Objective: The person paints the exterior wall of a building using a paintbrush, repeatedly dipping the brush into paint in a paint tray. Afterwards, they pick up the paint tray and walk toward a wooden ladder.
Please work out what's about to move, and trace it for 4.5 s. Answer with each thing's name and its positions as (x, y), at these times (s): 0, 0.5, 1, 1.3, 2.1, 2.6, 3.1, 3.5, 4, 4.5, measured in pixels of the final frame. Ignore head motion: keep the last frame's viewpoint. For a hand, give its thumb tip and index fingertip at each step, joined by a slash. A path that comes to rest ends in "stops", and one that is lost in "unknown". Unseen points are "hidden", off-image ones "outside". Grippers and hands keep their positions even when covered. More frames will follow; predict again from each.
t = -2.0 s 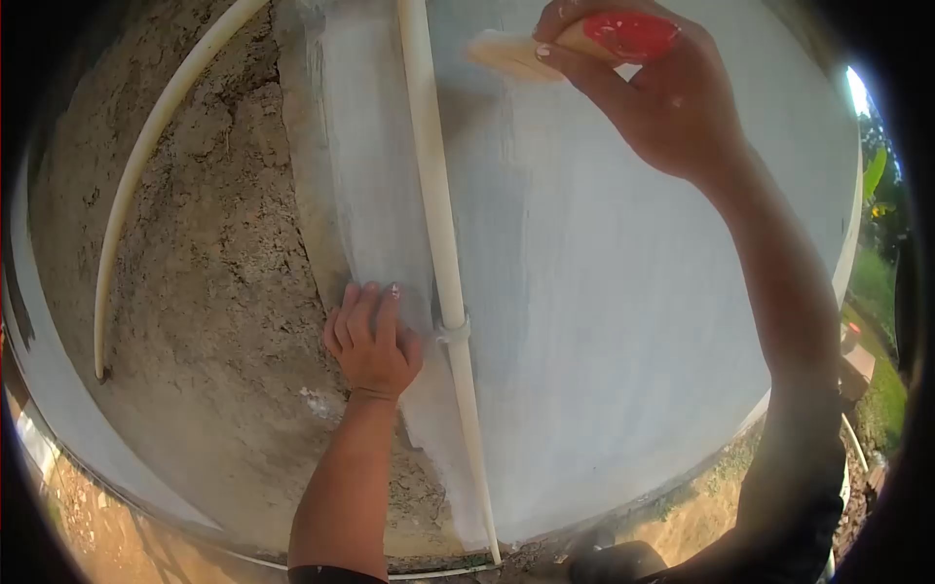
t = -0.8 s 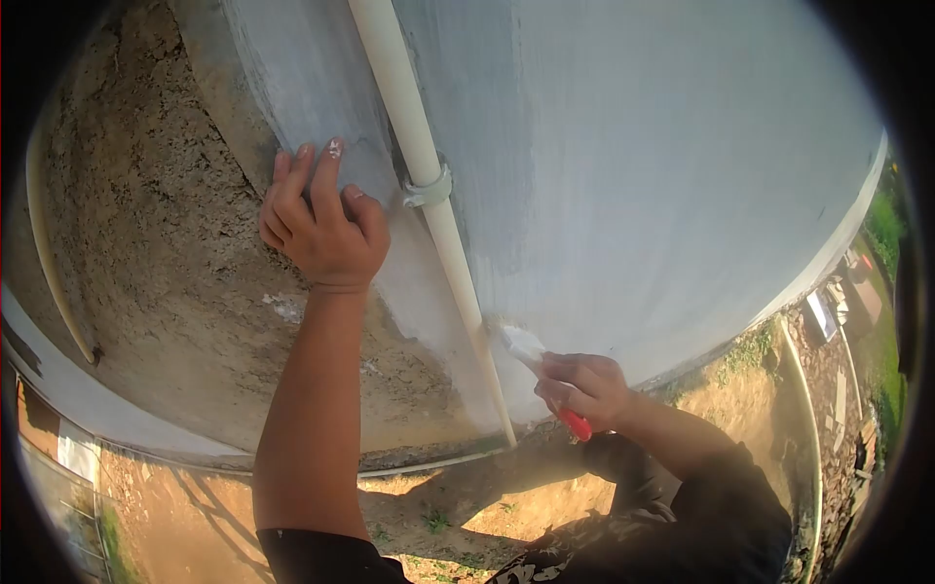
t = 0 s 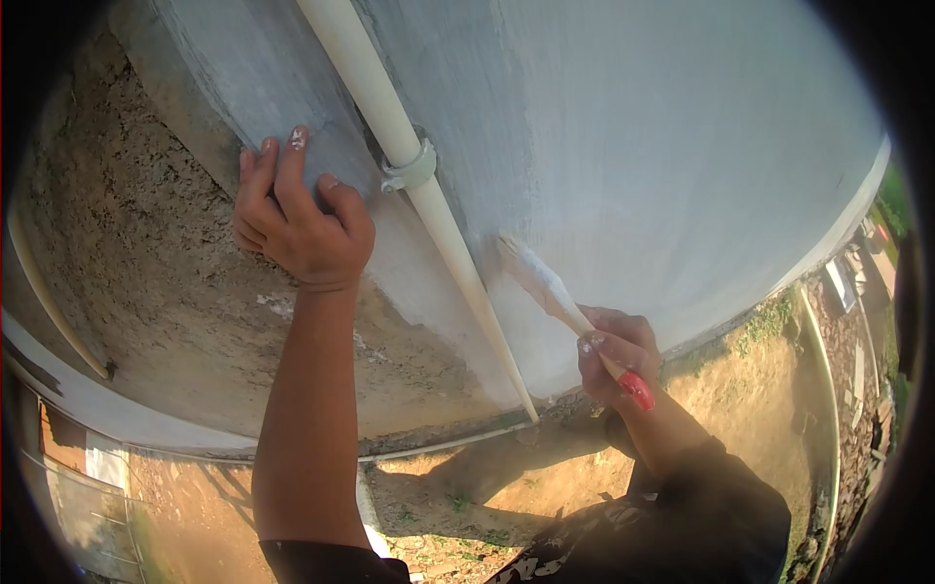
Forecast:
paintbrush with red-tipped handle: (567, 311) (567, 292) (575, 293) (570, 294) (561, 285) (583, 267) (536, 354) (537, 178) outside (529, 229)
left hand: (322, 170)/(292, 135) (322, 172)/(296, 133) (316, 173)/(299, 133) (318, 173)/(301, 133) (317, 174)/(299, 134) (318, 173)/(303, 133) (313, 178)/(293, 138) (314, 177)/(292, 138) (308, 181)/(285, 141) (309, 186)/(284, 141)
right hand: (580, 334)/(593, 333) (580, 311)/(593, 303) (583, 317)/(600, 310) (581, 317)/(592, 314) (574, 301)/(591, 292) (598, 281)/(617, 272) (556, 383)/(550, 386) (567, 220)/(561, 227) outside (556, 276)/(558, 279)

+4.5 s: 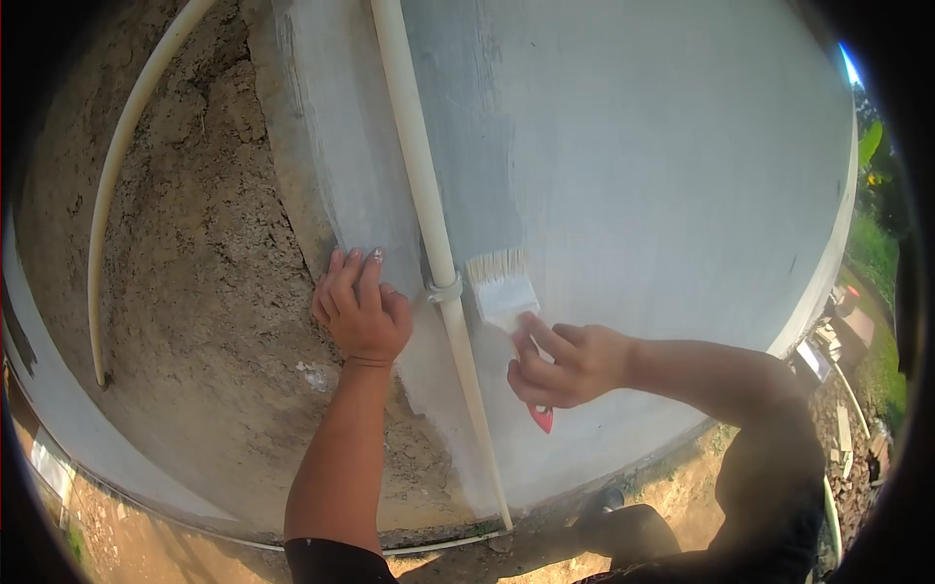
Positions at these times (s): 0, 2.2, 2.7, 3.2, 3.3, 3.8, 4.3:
paintbrush with red-tipped handle: (519, 330) (736, 566) (795, 573) hidden hidden hidden hidden
left hand: (378, 286)/(372, 251) outside unknown
right hand: (534, 359)/(535, 359) (743, 557)/(743, 556) (797, 571)/(796, 570) unknown

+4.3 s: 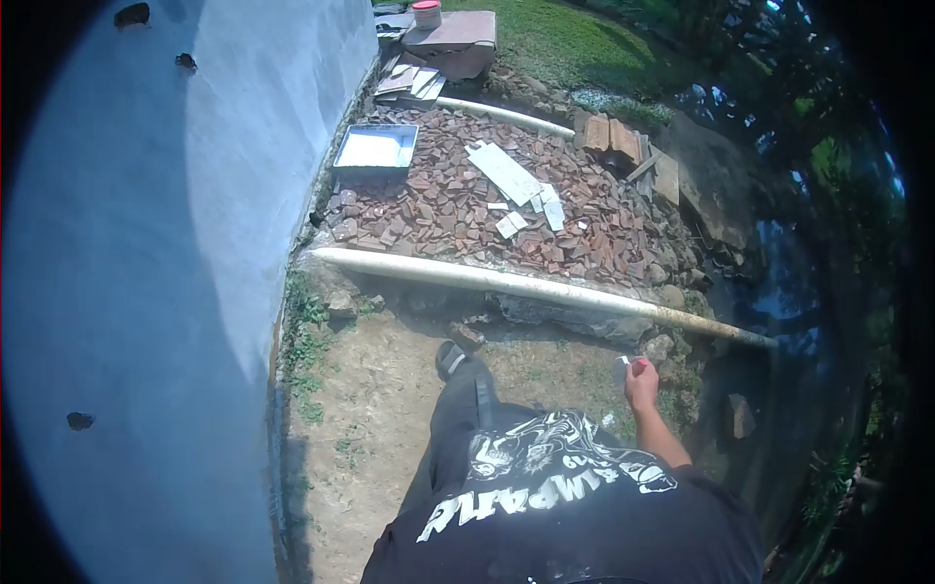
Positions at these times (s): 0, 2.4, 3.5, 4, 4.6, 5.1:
paintbrush with red-tipped handle: (631, 365) (400, 142) (272, 409) (263, 517) outside outside
left hand: (401, 448)/(403, 447) (241, 91)/(242, 82) (574, 451)/(569, 453) (548, 506)/(552, 496) outside outside
right hand: (627, 362)/(633, 361) (403, 141)/(405, 141) (261, 374)/(268, 385) (238, 498)/(247, 501) outside outside

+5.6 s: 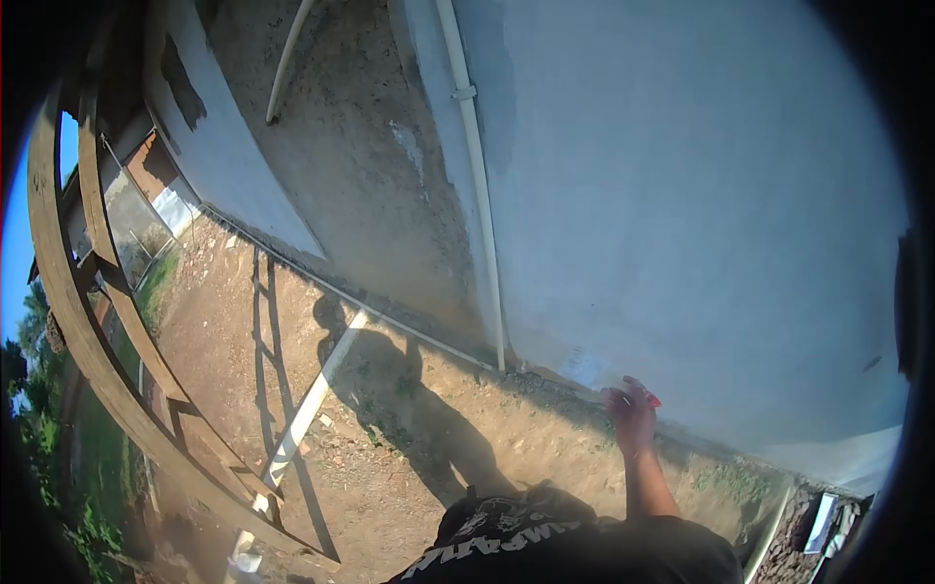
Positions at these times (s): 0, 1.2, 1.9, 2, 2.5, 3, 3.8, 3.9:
paintbrush with red-tipped handle: (611, 381) (504, 368) (479, 336) (478, 329) (481, 305) (511, 313) (520, 340) (526, 346)
left hand: (413, 534)/(411, 533) (451, 121)/(442, 106) (447, 126)/(439, 107) (446, 127)/(439, 107) (447, 126)/(442, 108) (453, 126)/(449, 109) stops
right hand: (636, 383)/(626, 379) (509, 378)/(514, 376) (486, 345)/(492, 345) (484, 337)/(490, 337) (481, 315)/(488, 310) (513, 322)/(519, 319) (517, 350)/(523, 348) (522, 357)/(527, 355)

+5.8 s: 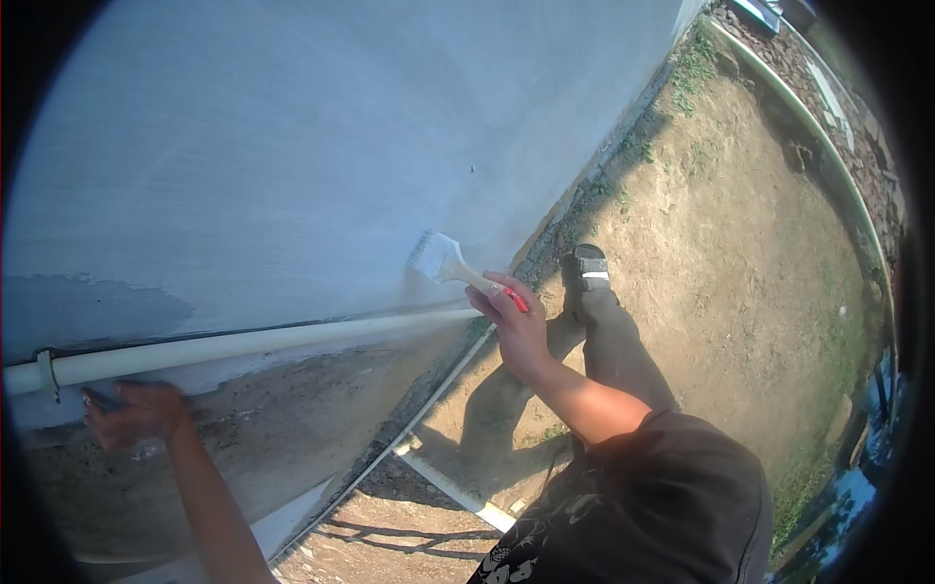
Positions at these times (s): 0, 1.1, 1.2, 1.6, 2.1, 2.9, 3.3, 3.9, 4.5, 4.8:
paintbrush with red-tipped handle: (465, 272) (471, 303) (453, 300) (480, 302) (429, 298) (437, 296) (453, 295) (460, 297) (484, 302) (414, 299)
right hand: (494, 288)/(487, 275) (491, 312)/(488, 306) (478, 314)/(475, 304) (497, 314)/(494, 304) (465, 327)/(461, 307) (472, 319)/(466, 302) (479, 309)/(475, 297) (481, 305)/(477, 296) (501, 309)/(498, 301) (458, 322)/(451, 302)

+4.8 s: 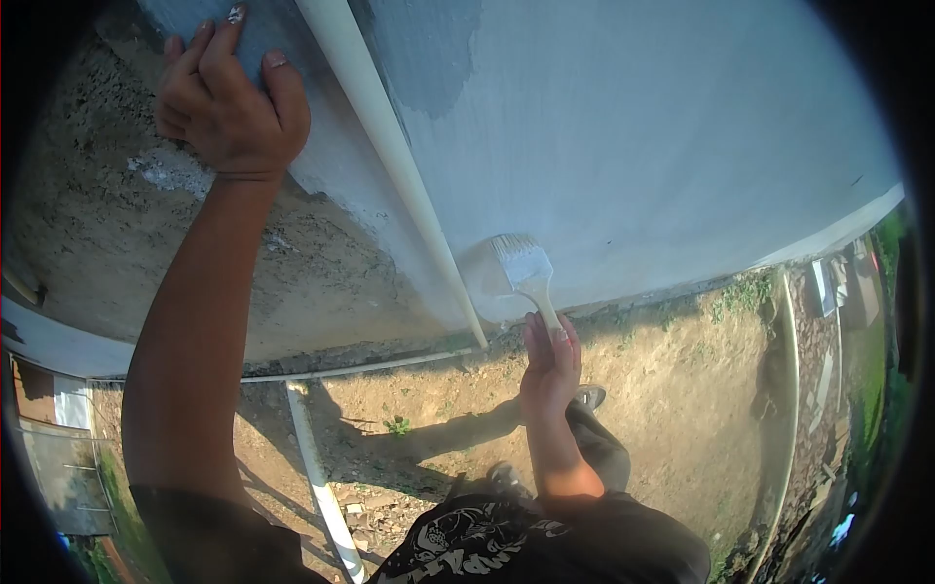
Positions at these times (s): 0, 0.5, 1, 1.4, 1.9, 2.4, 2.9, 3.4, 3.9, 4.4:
paintbrush with red-tipped handle: (538, 291) (526, 304) (522, 333) (531, 287) (527, 297) (518, 332) (531, 275) (516, 343) (529, 371) (522, 325)
left hand: (282, 44)/(248, 11) (279, 50)/(244, 14) (275, 53)/(245, 14) (276, 49)/(242, 11) (236, 69)/(181, 33) (237, 72)/(188, 34) (268, 50)/(216, 9) (270, 45)/(223, 2) (260, 52)/(225, 15) (258, 57)/(223, 18)
right hand: (562, 333)/(559, 316) (545, 328)/(545, 316) (534, 347)/(535, 340) (555, 336)/(554, 316) (549, 325)/(547, 313) (534, 352)/(534, 343) (552, 321)/(552, 302) (529, 353)/(521, 346) (544, 378)/(528, 376) (544, 336)/(530, 333)

